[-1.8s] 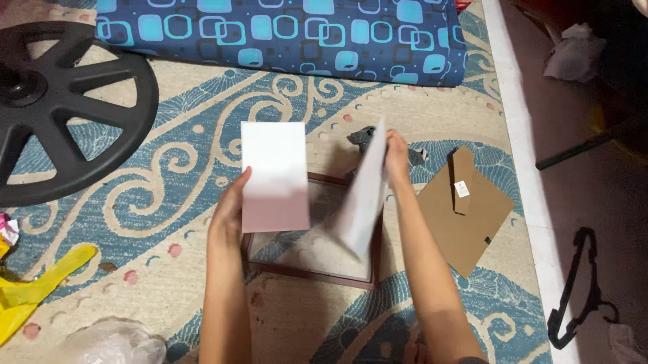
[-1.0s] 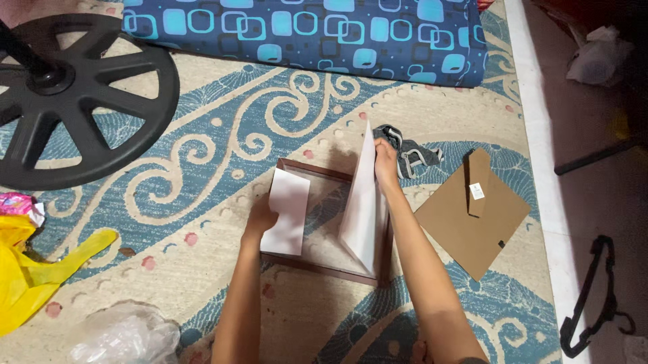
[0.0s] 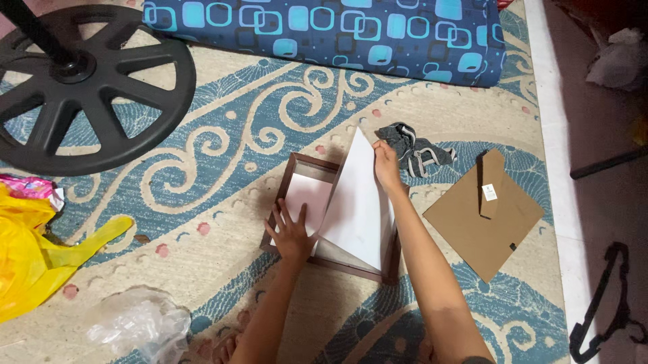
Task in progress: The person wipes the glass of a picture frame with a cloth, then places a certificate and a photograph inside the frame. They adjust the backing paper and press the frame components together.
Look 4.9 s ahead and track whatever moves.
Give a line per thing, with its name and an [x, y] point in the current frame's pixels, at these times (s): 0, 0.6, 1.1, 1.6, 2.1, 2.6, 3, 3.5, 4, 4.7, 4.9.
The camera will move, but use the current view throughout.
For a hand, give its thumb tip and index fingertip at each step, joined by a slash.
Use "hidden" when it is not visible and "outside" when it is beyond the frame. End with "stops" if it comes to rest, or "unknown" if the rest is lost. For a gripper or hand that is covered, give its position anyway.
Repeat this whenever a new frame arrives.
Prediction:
small white photograph: [304, 210] [291, 197] hidden hidden hidden hidden hidden hidden hidden hidden hidden
large white certificate sheet: [354, 204] [331, 210] [332, 217] [335, 217] [336, 218] [337, 218] [337, 218] [335, 219] [334, 222] [327, 220] [328, 220]
left hand: [319, 232]/[304, 205] [269, 206]/[273, 201] [282, 206]/[282, 201] [280, 210]/[278, 204] [285, 221]/[281, 211] [300, 225]/[291, 206] [316, 224]/[300, 199] [314, 222]/[299, 196] [330, 203]/[323, 184] [348, 209]/[351, 186] [350, 209]/[352, 186]
right hand: [378, 149]/[372, 153] [352, 157]/[347, 159] [338, 168]/[334, 164] [335, 181]/[330, 167] [334, 189]/[330, 173] [314, 193]/[309, 174] [296, 197]/[297, 176] [299, 196]/[298, 176] [332, 196]/[332, 176] [354, 201]/[360, 184] [355, 201]/[360, 183]

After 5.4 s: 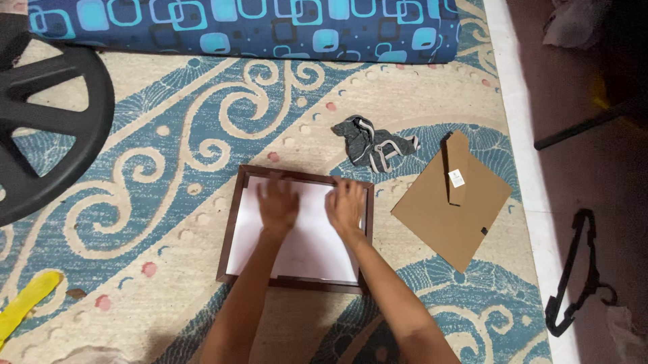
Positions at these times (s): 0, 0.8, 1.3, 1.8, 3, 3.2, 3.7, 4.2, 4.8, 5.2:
left hand: [295, 194]/[284, 176] [264, 192]/[251, 173] [269, 197]/[258, 174] [301, 199]/[293, 175] [343, 240]/[341, 216] [361, 265]/[360, 237] [360, 271]/[362, 233] [362, 279]/[358, 224] [340, 279]/[351, 233] [334, 265]/[335, 221]
right hand: [332, 193]/[335, 177] [302, 200]/[293, 180] [291, 202]/[291, 180] [314, 183]/[305, 172] [372, 184]/[373, 177] [368, 191]/[372, 180] [364, 200]/[374, 177] [364, 202]/[375, 175] [365, 200]/[376, 173] [366, 203]/[371, 178]

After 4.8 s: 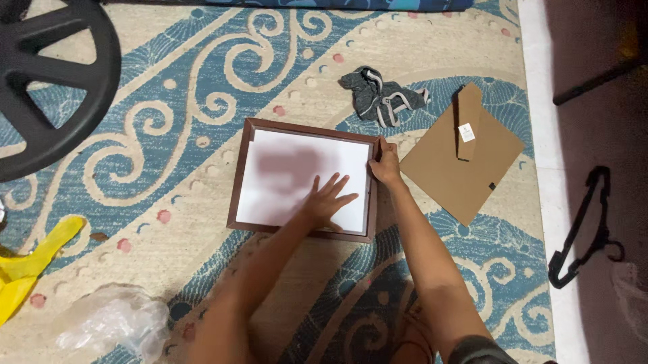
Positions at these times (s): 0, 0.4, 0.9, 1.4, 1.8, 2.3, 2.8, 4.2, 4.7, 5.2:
left hand: [345, 237]/[356, 193] [338, 223]/[340, 181] [345, 169]/[341, 142] [345, 169]/[341, 146] [349, 170]/[341, 146] [343, 172]/[340, 145] [329, 164]/[323, 140] [318, 152]/[311, 137] [279, 152]/[267, 139] [292, 165]/[250, 132]
right hand: [371, 162]/[384, 135] [372, 165]/[377, 139] [367, 166]/[372, 145] [366, 163]/[367, 144] [365, 167]/[357, 144] [357, 158]/[350, 140] [341, 160]/[332, 136] [335, 155]/[328, 142] stops

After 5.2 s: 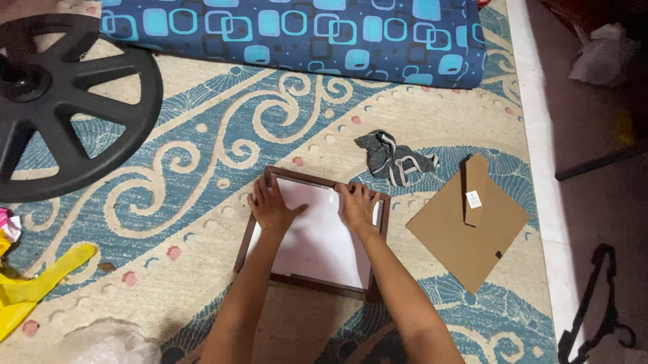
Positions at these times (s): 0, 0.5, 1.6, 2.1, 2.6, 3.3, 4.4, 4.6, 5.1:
left hand: [306, 208]/[271, 175] [307, 207]/[268, 176] [311, 212]/[289, 188] [310, 219]/[298, 194] [314, 223]/[296, 200] [286, 266]/[288, 214] [288, 269]/[285, 213] [290, 267]/[287, 211] [363, 235]/[363, 204]
right hand: [348, 205]/[338, 189] [327, 206]/[309, 183] [310, 229]/[309, 182] [309, 224]/[315, 184] [310, 230]/[317, 184] [302, 275]/[290, 216] [364, 206]/[379, 188] [371, 207]/[377, 188] [378, 210]/[380, 195]

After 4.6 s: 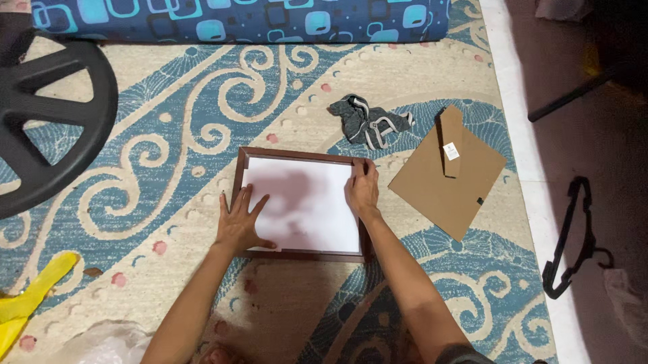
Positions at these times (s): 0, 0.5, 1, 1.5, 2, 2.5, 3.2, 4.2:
left hand: [277, 251]/[266, 195] [348, 209]/[344, 178] [357, 183]/[355, 170] [361, 191]/[352, 169] [359, 193]/[348, 170] [351, 198]/[330, 173] [355, 200]/[332, 172] [360, 183]/[359, 159]
right hand: [352, 179]/[357, 159] [360, 181]/[361, 166] [360, 182]/[361, 167] [377, 161]/[384, 143] [372, 168]/[371, 160] [365, 175]/[373, 162] [364, 176]/[364, 164] [363, 167]/[365, 162]

